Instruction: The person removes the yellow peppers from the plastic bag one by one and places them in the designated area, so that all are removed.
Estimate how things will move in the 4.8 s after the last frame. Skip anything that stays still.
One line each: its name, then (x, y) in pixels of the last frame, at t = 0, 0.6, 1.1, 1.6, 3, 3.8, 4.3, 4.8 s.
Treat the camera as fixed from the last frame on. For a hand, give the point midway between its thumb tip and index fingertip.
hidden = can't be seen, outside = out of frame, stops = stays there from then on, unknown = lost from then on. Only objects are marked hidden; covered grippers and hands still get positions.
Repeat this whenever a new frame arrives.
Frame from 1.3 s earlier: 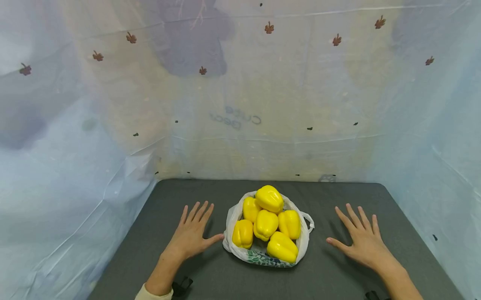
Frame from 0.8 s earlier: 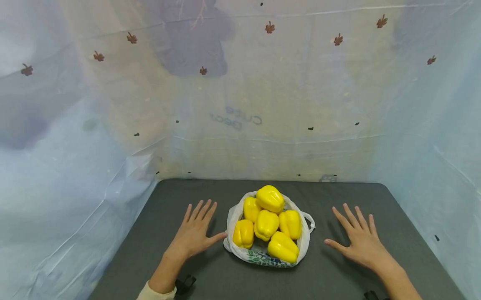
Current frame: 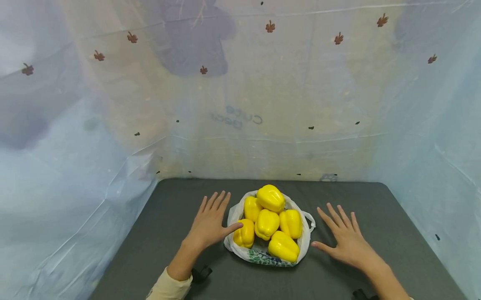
yellow bell pepper: (271, 198) (271, 198) (271, 198) (271, 198) (268, 195) (252, 188) (239, 186) (229, 188)
left hand: (232, 210) (246, 205) (258, 201) (266, 198) (265, 195) (248, 189) (234, 187) (223, 189)

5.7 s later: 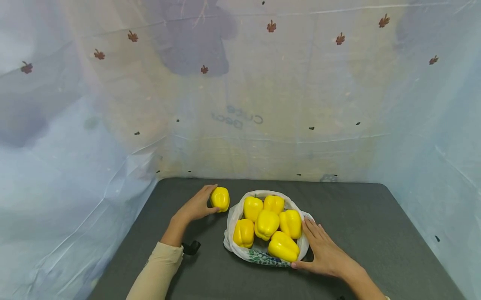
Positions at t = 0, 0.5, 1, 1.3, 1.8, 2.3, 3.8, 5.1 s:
yellow bell pepper: (266, 225) (266, 225) (266, 225) (266, 225) (266, 225) (266, 225) (267, 223) (250, 210)
left hand: (215, 198) (216, 199) (218, 198) (228, 199) (244, 207) (257, 214) (264, 222) (243, 211)

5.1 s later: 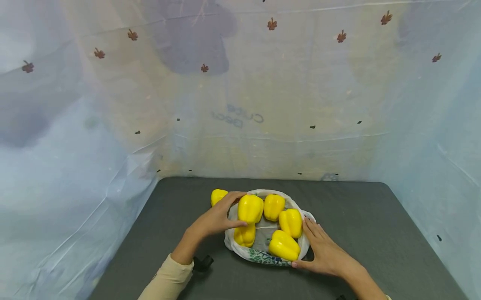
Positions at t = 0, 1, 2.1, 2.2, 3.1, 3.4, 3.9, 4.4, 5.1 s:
yellow bell pepper: (250, 209) (222, 197) (202, 194) (201, 194) (200, 201) stops
left hand: (244, 210) (217, 198) (196, 196) (195, 196) (193, 201) (194, 202) (193, 202) (195, 202) (213, 211)

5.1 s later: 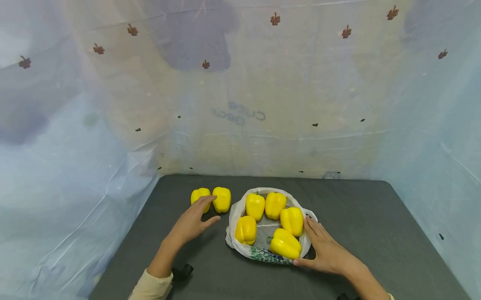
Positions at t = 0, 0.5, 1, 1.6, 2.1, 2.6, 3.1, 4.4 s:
left hand: (214, 209) (231, 219) (240, 227) (243, 229) (241, 230) (242, 231) (245, 231) (238, 222)

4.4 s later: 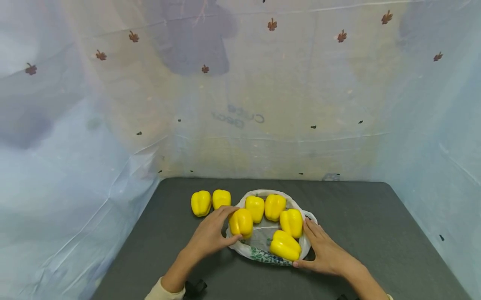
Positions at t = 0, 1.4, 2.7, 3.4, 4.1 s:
yellow bell pepper: (241, 223) (207, 212) (181, 208) stops
left hand: (237, 224) (203, 214) (175, 208) (173, 206) (175, 203)

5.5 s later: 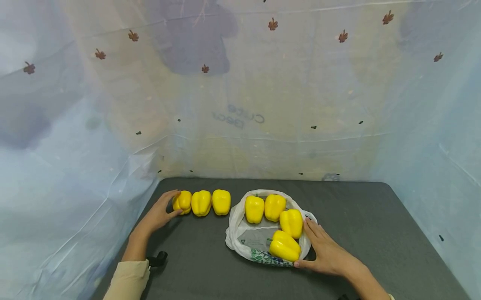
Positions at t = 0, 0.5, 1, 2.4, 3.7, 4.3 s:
left hand: (177, 202) (187, 200) (211, 206) (273, 242) (280, 242) (280, 243)

